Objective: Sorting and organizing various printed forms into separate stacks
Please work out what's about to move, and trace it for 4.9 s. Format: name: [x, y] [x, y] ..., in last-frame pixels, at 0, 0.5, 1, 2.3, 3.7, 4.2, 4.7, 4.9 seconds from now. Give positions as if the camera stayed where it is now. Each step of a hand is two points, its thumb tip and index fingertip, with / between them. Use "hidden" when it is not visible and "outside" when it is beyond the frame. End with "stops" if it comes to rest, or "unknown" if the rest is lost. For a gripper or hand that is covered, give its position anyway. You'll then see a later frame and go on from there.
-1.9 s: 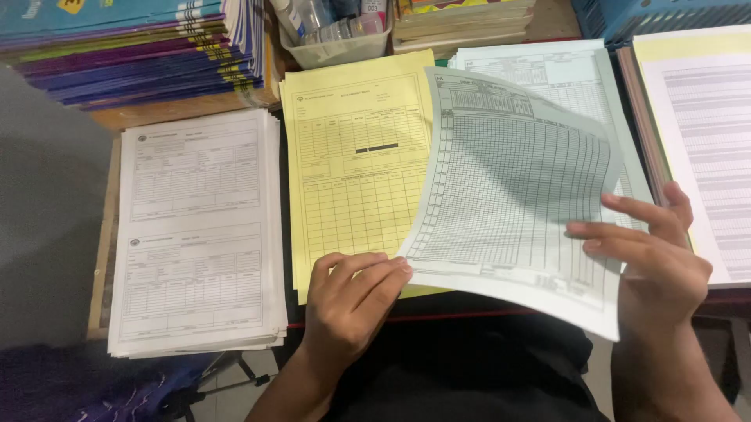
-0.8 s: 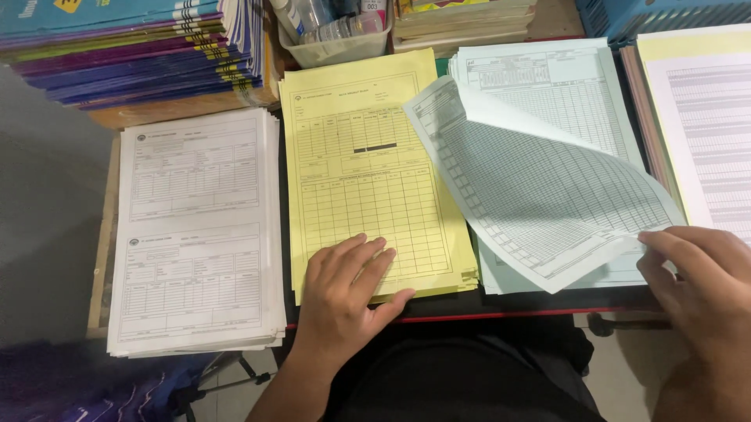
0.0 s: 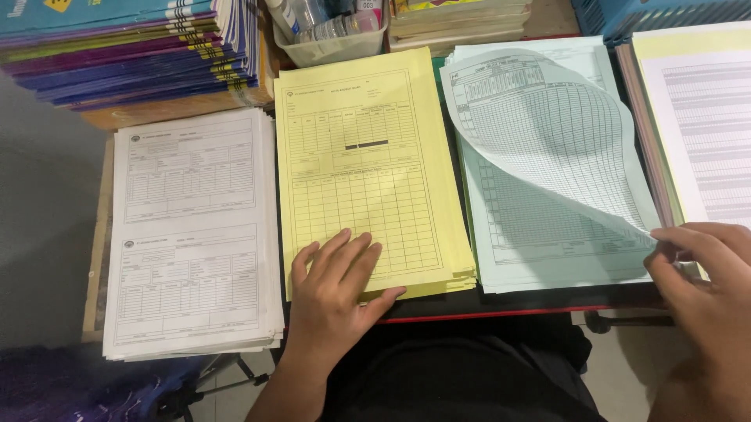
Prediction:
light blue grid form: [549, 147] [606, 151] [624, 147] [558, 158] stops
left hand: [404, 286]/[377, 252] [415, 284]/[391, 258] [463, 302]/[452, 288] [502, 303]/[496, 283] [502, 304]/[492, 285] stops
right hand: [663, 248]/[658, 230] [683, 239]/[691, 227] [703, 238]/[698, 271] [704, 212]/[729, 177] [678, 216]/[679, 185] [677, 217]/[691, 179] [674, 218]/[669, 189] [675, 216]/[665, 192]

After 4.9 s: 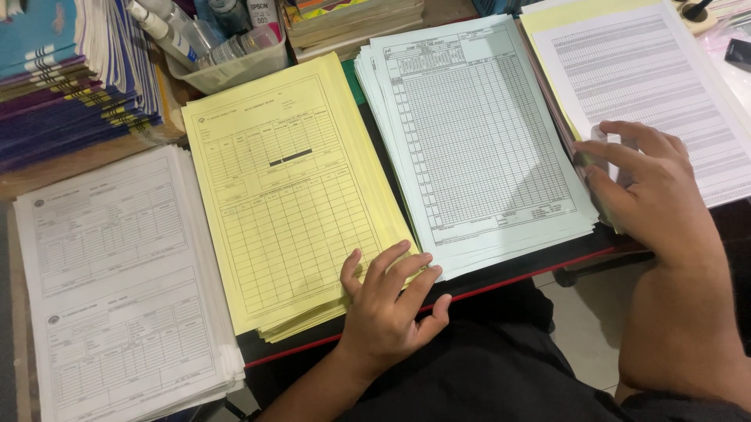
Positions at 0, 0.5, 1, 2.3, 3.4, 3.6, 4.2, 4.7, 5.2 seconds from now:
white form with grey stripes: [652, 100] [648, 91] [554, 132] [165, 276] [124, 282] [128, 280] [101, 294] [107, 292] [112, 283]
left hand: [448, 292]/[435, 276] [447, 293]/[436, 277] [443, 298]/[439, 290] [145, 361]/[154, 352] [107, 358]/[54, 368] [98, 365]/[21, 370] [28, 398]/outside [33, 402]/[8, 392] [42, 388]/[11, 382]
right hand: [588, 172]/[576, 151] [620, 167]/[614, 128] [603, 191]/[613, 147] [474, 258]/[452, 212] [492, 248]/[476, 234] [488, 247]/[472, 235] [496, 241]/[480, 230] stops

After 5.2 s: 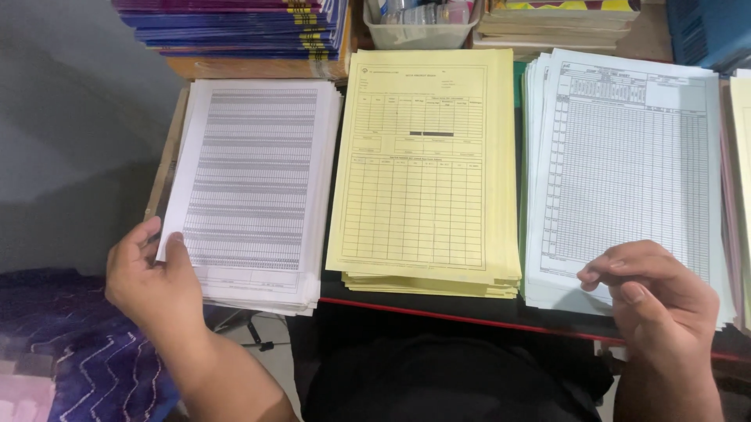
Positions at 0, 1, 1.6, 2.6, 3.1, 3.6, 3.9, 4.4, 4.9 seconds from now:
yellow form with emblem: [743, 135] [743, 135] [743, 135] [743, 135] [743, 135] outside outside [510, 201] [421, 200]
left hand: [170, 237]/[155, 222] [417, 264]/[418, 257] [421, 265]/[420, 258] [418, 266]/[418, 257] [418, 267]/[418, 258] [418, 266]/[418, 257] [417, 265]/[417, 261] [461, 334]/[436, 295] [460, 331]/[418, 270]
right hand: [627, 287]/[612, 273] outside outside outside outside outside outside [507, 268]/[499, 247] [444, 317]/[477, 213]

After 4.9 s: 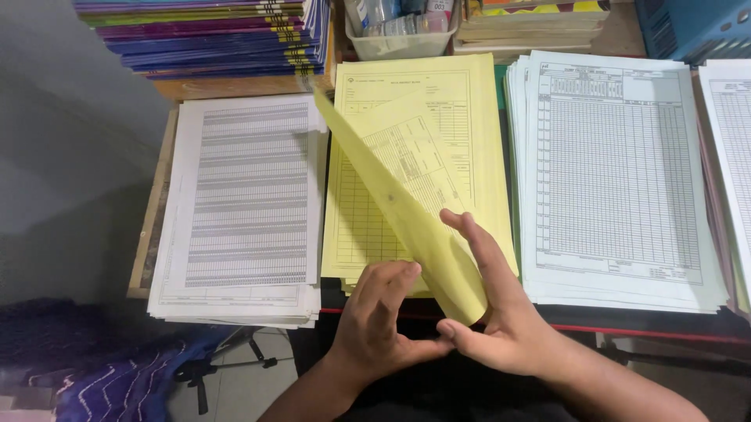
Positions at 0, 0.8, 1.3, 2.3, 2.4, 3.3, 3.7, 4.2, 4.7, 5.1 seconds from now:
yellow form with emblem: [411, 205] [408, 198] [417, 189] [427, 177] stops
light blue grid form: [732, 164] [732, 164] [732, 164] [732, 164] [732, 164] [732, 164] [732, 164] outside outside outside
left hand: [459, 333]/[413, 275] [347, 278]/[343, 238] [416, 290]/[335, 214] [405, 285]/[355, 219] [404, 286]/[371, 231] [421, 289]/[392, 252] [422, 278]/[407, 257] [418, 289]/[406, 257] [415, 280]/[404, 256] [413, 279]/[401, 257]
right hand: [442, 320]/[466, 214] [453, 299]/[441, 266] [448, 301]/[439, 254] [474, 280]/[465, 261] [473, 281]/[469, 269] [568, 256]/[569, 224] [729, 214]/outside [750, 213]/outside outside [685, 241]/[680, 248]

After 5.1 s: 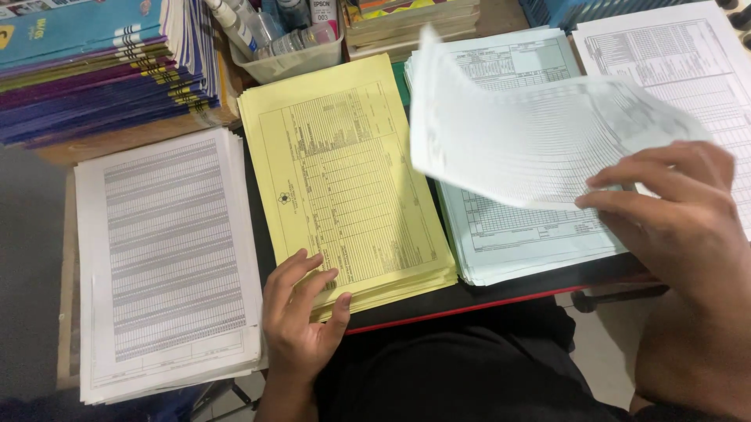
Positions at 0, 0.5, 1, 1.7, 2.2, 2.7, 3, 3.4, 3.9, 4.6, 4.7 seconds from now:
light blue grid form: [546, 141] [532, 151] [519, 158] [485, 151] [484, 161] [466, 160] [482, 161] stops
right hand: [585, 196]/[582, 203] [627, 124]/[638, 120] [594, 128]/[567, 97] [574, 148]/[545, 96] [485, 246]/[474, 205] [532, 207]/[537, 167] [542, 184]/[571, 136] [532, 189]/[560, 141] [544, 172]/[576, 126] [551, 175]/[586, 115] [552, 177]/[591, 114]

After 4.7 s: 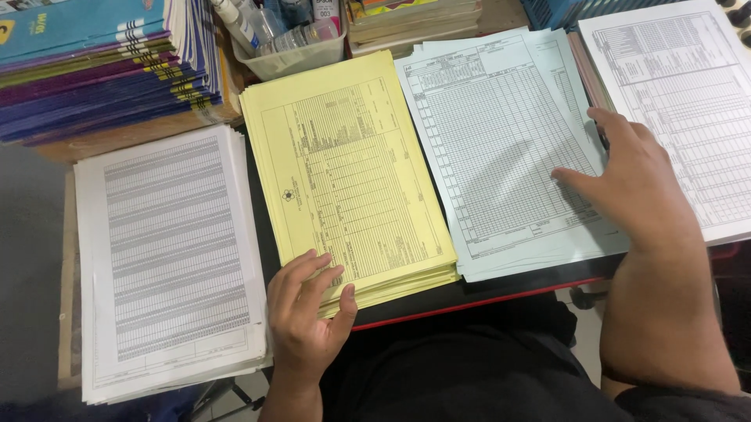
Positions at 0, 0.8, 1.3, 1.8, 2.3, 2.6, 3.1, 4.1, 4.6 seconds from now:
bundle of light blue forms: [516, 152] [514, 151] [504, 150] [563, 125] [431, 124] [359, 135] [358, 148] [369, 155] [382, 189]
left hand: [350, 284]/[341, 271] [350, 284]/[342, 273] [352, 285]/[344, 273] [352, 286]/[342, 275] [307, 306]/[257, 205] [259, 218]/[208, 166] [252, 211]/[196, 163] [213, 294]/[174, 258] [226, 288]/[152, 257]
right hand: [556, 172]/[593, 110] [563, 175]/[589, 114] [569, 162]/[593, 90] [639, 126]/[672, 102] [533, 147]/[563, 118] [483, 175]/[505, 146] [471, 148]/[461, 113] [534, 164]/[565, 119] [501, 174]/[532, 124]

